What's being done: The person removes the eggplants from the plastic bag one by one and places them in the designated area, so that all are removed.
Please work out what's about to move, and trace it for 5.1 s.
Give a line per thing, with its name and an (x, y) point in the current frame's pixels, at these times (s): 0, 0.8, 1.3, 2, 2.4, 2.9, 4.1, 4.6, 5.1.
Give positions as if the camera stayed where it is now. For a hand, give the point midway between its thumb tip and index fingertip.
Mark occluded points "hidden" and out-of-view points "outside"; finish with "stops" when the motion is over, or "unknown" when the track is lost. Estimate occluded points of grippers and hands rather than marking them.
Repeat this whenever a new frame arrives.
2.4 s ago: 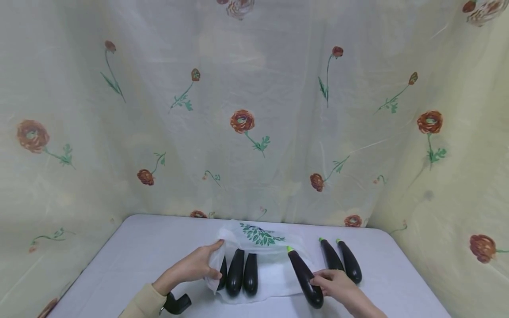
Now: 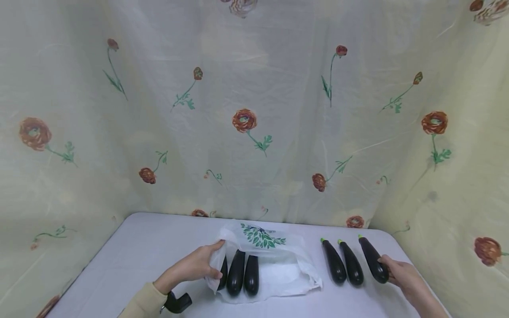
right hand: (376, 255) (378, 260) (375, 262) (380, 257) (377, 252) (360, 247) (304, 251) (287, 257) (274, 261)

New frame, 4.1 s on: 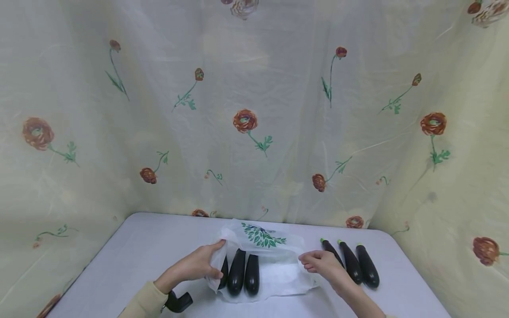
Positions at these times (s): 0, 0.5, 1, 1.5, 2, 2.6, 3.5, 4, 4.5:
right hand: (304, 250) (287, 256) (274, 261) (265, 263) (261, 264) (257, 266) (260, 264) stops

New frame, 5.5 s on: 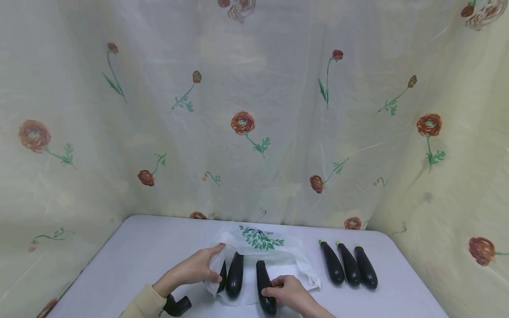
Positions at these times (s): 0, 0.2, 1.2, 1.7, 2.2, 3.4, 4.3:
dark purple eggplant: (266, 287) (266, 289) (280, 289) (292, 281) (309, 271) (353, 255) (379, 255)
right hand: (273, 279) (274, 282) (287, 284) (298, 274) (314, 264) (356, 247) (378, 250)

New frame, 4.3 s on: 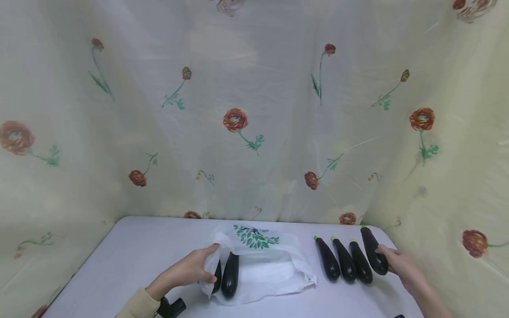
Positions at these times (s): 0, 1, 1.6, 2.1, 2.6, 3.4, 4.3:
dark purple eggplant: (374, 251) (380, 264) stops
right hand: (372, 245) (378, 256) (381, 256) (381, 244) (361, 239) (319, 238) (276, 253)

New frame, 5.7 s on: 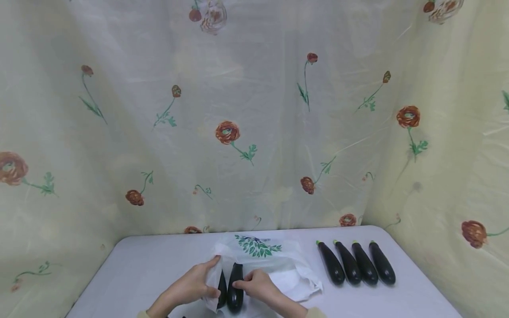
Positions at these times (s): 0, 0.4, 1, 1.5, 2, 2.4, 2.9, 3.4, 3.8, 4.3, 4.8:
dark purple eggplant: (235, 288) (235, 288) (237, 289) (239, 291) (246, 294) (253, 296) (265, 298) (288, 300) (305, 300) (323, 301) (336, 304)
right hand: (246, 277) (244, 278) (246, 276) (249, 278) (255, 283) (261, 285) (275, 290) (296, 293) (312, 294) (329, 299) (342, 303)

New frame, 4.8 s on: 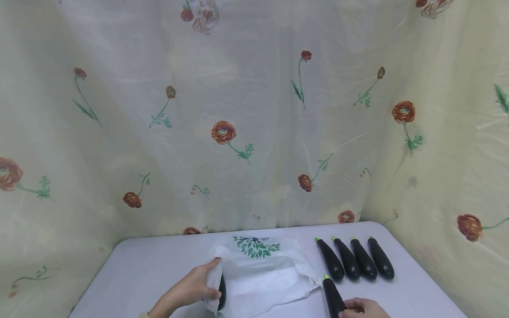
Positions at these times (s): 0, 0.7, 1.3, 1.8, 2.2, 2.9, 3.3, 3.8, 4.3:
right hand: (341, 300) (344, 303) (344, 302) (346, 295) (341, 283) (297, 269) (275, 268) (247, 273) (239, 270)

